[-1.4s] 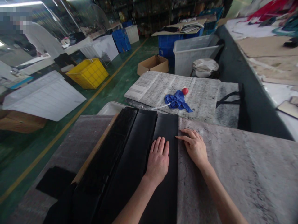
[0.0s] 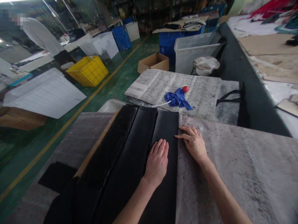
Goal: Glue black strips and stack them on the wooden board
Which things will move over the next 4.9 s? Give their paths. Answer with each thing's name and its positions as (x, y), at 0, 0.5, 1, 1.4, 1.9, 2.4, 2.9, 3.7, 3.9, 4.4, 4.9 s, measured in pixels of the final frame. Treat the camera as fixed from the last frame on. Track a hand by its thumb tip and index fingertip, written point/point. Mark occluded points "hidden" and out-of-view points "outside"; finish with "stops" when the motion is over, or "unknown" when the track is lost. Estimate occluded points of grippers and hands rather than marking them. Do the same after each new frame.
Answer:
right hand: (183, 135)/(175, 135) (184, 135)/(176, 135) (181, 143)/(176, 139) (178, 141)/(177, 142) (172, 141)/(175, 145) (174, 144)/(176, 145) (174, 140)/(176, 143) (177, 141)/(176, 141) (183, 146)/(177, 142) stops

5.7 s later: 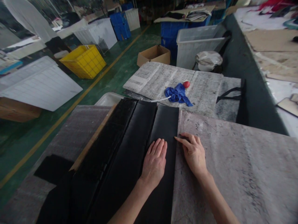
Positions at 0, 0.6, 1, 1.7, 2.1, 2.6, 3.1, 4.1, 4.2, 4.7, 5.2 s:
left hand: (162, 154)/(167, 143) (162, 155)/(167, 144) (162, 155)/(166, 145) (162, 160)/(166, 148) stops
right hand: (183, 142)/(175, 138) (185, 144)/(176, 141) (184, 143)/(175, 143) (184, 143)/(176, 142) (169, 144)/(170, 142) (169, 142)/(170, 144) (169, 142)/(171, 144) (172, 142)/(171, 141) (177, 145)/(172, 142) (182, 147)/(172, 143) (181, 146)/(172, 143)

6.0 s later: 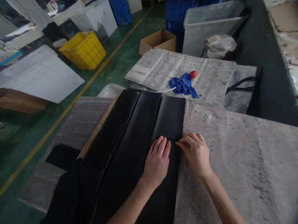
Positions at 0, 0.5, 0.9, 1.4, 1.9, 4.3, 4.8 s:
right hand: (176, 142)/(179, 143) (178, 142)/(179, 144) (178, 141)/(182, 144) (180, 140)/(179, 136) (180, 140)/(177, 137) outside outside

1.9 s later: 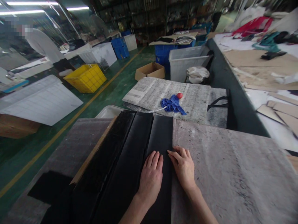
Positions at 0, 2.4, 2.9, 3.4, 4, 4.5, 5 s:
right hand: (171, 154)/(168, 152) outside outside outside outside outside outside

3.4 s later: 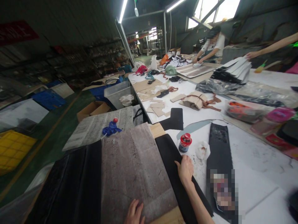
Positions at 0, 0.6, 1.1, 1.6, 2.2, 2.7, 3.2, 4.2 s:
long black strip: (180, 177) (179, 177) (180, 177) (180, 176) (150, 172) (147, 188) (143, 193) (125, 188)
left hand: (138, 215)/(142, 205) (137, 218)/(142, 205) (137, 219)/(143, 205) (139, 219)/(143, 205) (152, 165)/(148, 157) (136, 172)/(137, 170) (135, 177)/(138, 169) (127, 184)/(134, 174)
right hand: (178, 161)/(181, 158) (177, 159)/(179, 156) (176, 158)/(181, 155) (176, 158)/(177, 154) (158, 178)/(151, 171) (151, 188)/(148, 180) (143, 169)/(143, 162) (131, 161)/(137, 136)

